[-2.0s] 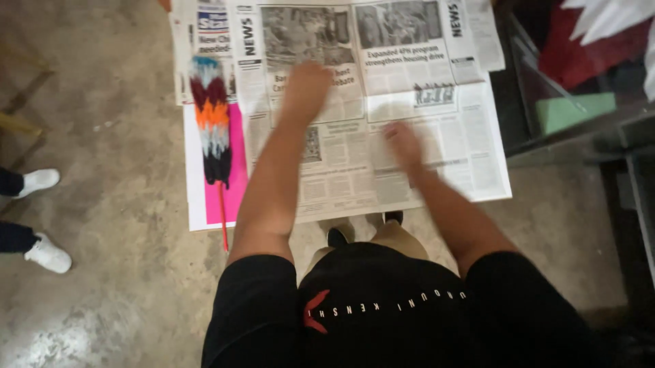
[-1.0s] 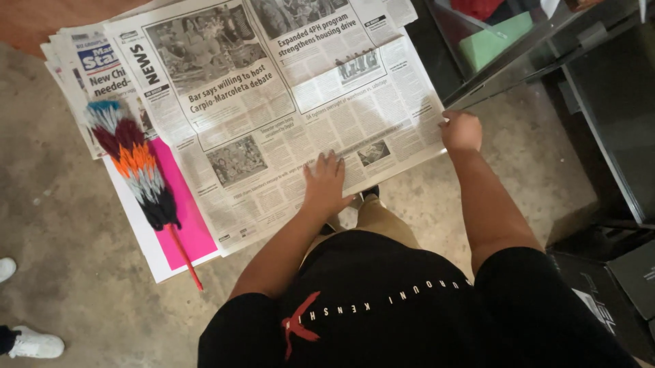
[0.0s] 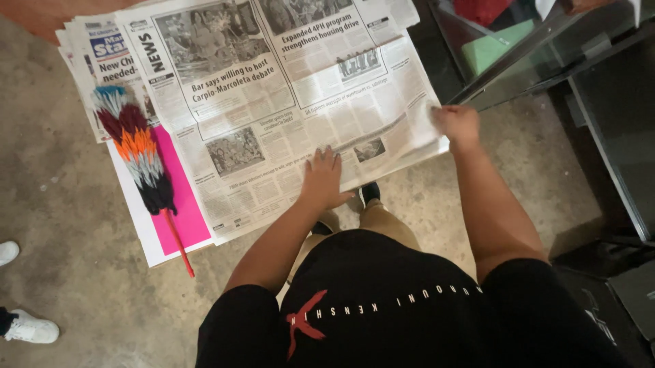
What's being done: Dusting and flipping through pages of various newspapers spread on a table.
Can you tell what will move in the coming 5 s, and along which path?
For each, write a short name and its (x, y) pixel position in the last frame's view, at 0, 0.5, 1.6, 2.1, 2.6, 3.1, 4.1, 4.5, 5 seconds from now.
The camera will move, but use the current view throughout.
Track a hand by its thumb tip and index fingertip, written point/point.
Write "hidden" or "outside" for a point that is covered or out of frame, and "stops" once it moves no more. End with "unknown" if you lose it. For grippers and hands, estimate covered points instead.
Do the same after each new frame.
multicolored feather duster: (144, 170) (144, 170) (144, 170) (144, 170) (144, 170) (144, 170) (144, 170) (144, 170) (165, 206)
open broadsheet newspaper: (301, 107) (264, 120) (284, 157) (280, 153) (285, 158) (272, 145) (277, 127) (286, 134) (286, 134)
left hand: (352, 198)/(336, 155) (311, 153)/(301, 128) (228, 269)/(224, 265) (299, 263)/(285, 258) (313, 255)/(316, 262) (324, 210)/(301, 195) (315, 160)/(292, 137) (271, 191)/(245, 174) (198, 280)/(183, 293)
right hand: (434, 109)/(438, 109) (350, 99)/(340, 96) (286, 150)/(273, 126) (285, 152)/(276, 125) (287, 144)/(277, 123) (263, 77)/(247, 58) unknown

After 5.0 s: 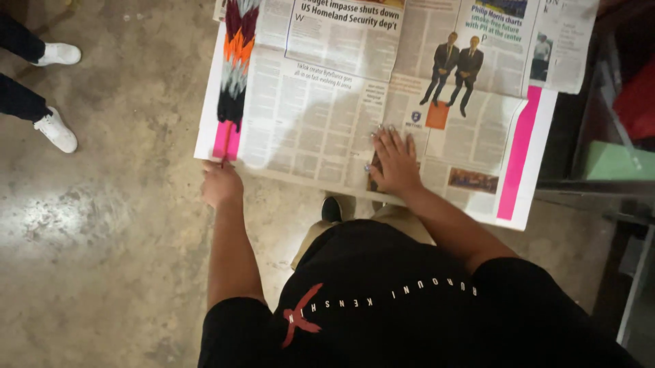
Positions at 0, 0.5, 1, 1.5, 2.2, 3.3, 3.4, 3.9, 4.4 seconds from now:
multicolored feather duster: (233, 80) (356, 144) (304, 131) (369, 68) outside (414, 157) (452, 163) (448, 165) (441, 39)
left hand: (228, 163)/(208, 166) (283, 210)/(280, 212) (251, 217)/(249, 216) (278, 145)/(278, 136) (261, 90)/(258, 91) (375, 190)/(379, 154) (374, 189)/(380, 155) (369, 186)/(374, 155) (365, 187)/(374, 156)
right hand: (370, 167)/(377, 136) (369, 169)/(378, 132) (376, 165)/(381, 131) (377, 169)/(384, 136) (376, 173)/(386, 140) (432, 243)/(431, 215) (449, 248)/(453, 220) (448, 248)/(455, 222) (441, 145)/(451, 112)

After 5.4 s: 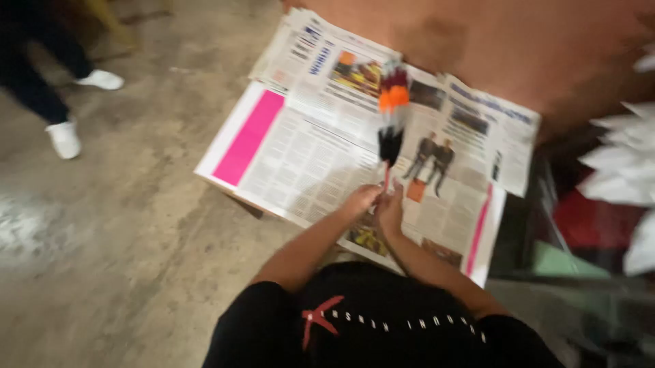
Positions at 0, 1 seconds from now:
multicolored feather duster: (392, 121) (264, 132)
open broadsheet newspaper: (379, 148) (390, 163)
left hand: (379, 183)/(379, 188) (264, 181)/(251, 166)
right hand: (386, 197)/(401, 179) (448, 276)/(465, 285)

